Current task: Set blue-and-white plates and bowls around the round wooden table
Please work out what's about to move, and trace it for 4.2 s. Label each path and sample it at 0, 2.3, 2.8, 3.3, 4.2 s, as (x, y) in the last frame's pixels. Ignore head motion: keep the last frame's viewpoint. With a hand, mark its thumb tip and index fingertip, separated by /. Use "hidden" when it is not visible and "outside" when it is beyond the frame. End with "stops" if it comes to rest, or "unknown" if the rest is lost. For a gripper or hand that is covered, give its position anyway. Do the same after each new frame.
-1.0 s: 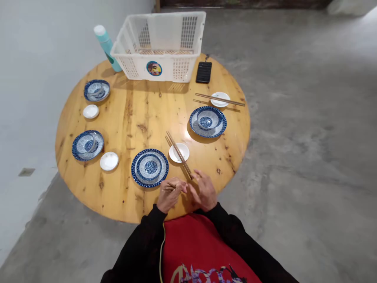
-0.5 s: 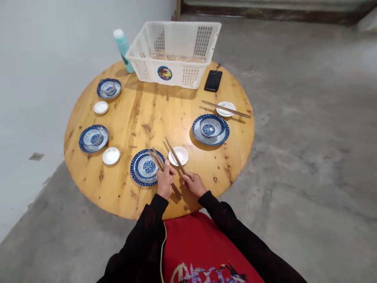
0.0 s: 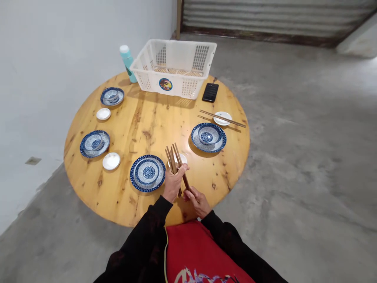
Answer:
bundle of wooden chopsticks: (173, 169) (195, 186) (272, 197) (332, 217) (278, 121)
left hand: (186, 164)/(187, 169) (203, 177)/(203, 179) (267, 219)/(256, 210) (288, 216)/(280, 220) unknown
right hand: (186, 190)/(185, 198) (191, 182)/(188, 186) (289, 199)/(271, 206) (341, 205)/(317, 207) (269, 116)/(259, 125)

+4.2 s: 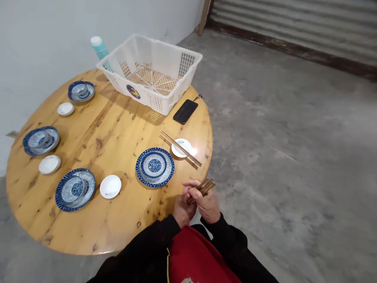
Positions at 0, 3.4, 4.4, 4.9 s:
bundle of wooden chopsticks: (201, 191) (215, 152) (259, 126) (228, 99)
right hand: (192, 183)/(186, 185) (209, 151)/(209, 161) (266, 139)/(252, 141) (233, 109)/(228, 113)

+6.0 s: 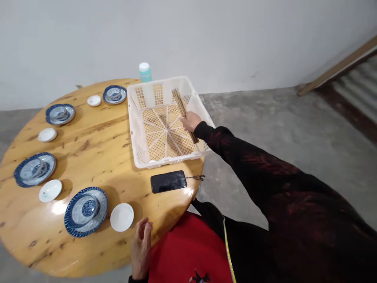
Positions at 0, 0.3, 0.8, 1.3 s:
bundle of wooden chopsticks: (185, 116) (186, 128) (189, 135) (190, 136)
left hand: (149, 222)/(148, 220) (151, 212)/(151, 213) (149, 207)/(150, 205) (148, 207)/(149, 205)
right hand: (180, 119)/(182, 124) (184, 135)/(186, 137) (186, 138)/(189, 138) (188, 138)/(189, 138)

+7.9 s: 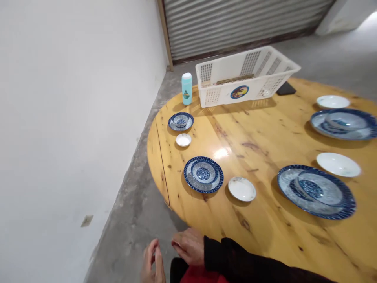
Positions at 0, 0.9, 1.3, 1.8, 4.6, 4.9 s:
blue-and-white bowl: (181, 120) (181, 120) (183, 116) (199, 141) outside (374, 254)
left hand: (156, 250)/(158, 243) (171, 121)/(171, 124) (178, 117)/(180, 120) (189, 137)/(187, 140) outside (358, 240)/(347, 234)
right hand: (175, 250)/(174, 250) (179, 193)/(178, 197) (187, 190)/(185, 192) (212, 166)/(211, 167) outside outside

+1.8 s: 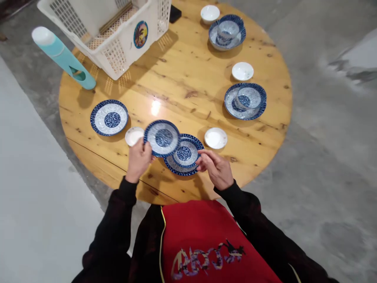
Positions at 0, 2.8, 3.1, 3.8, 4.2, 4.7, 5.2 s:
blue-and-white bowl: (162, 138) (308, 170) (298, 124) (256, 91) (250, 93) stops
left hand: (148, 143)/(150, 148) (319, 170)/(306, 170) (299, 125)/(287, 124) (258, 96)/(245, 98) (252, 98)/(236, 101) (248, 99)/(232, 103) (257, 97)/(243, 103)
right hand: (202, 155)/(196, 154) (321, 166)/(299, 164) (312, 119)/(296, 121) (269, 81)/(261, 85) (261, 84)/(246, 79) (252, 76)/(243, 75) (236, 24)/(236, 27)

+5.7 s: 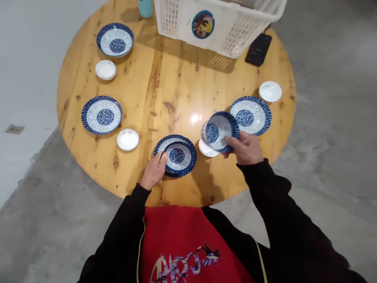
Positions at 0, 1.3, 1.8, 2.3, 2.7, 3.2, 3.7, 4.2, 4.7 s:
blue-and-white bowl: (220, 132) (176, 155) (178, 182) (205, 206) (226, 233) (338, 233) outside outside outside
left hand: (165, 154)/(168, 159) (171, 155)/(172, 154) (172, 180)/(169, 170) (199, 206)/(200, 205) (218, 230)/(223, 212) (333, 233)/(329, 216) outside outside outside
right hand: (222, 137)/(226, 140) (180, 155)/(176, 150) (191, 182)/(187, 163) (217, 212)/(210, 186) (233, 239)/(228, 208) (346, 241)/(320, 209) outside/(361, 190) unknown

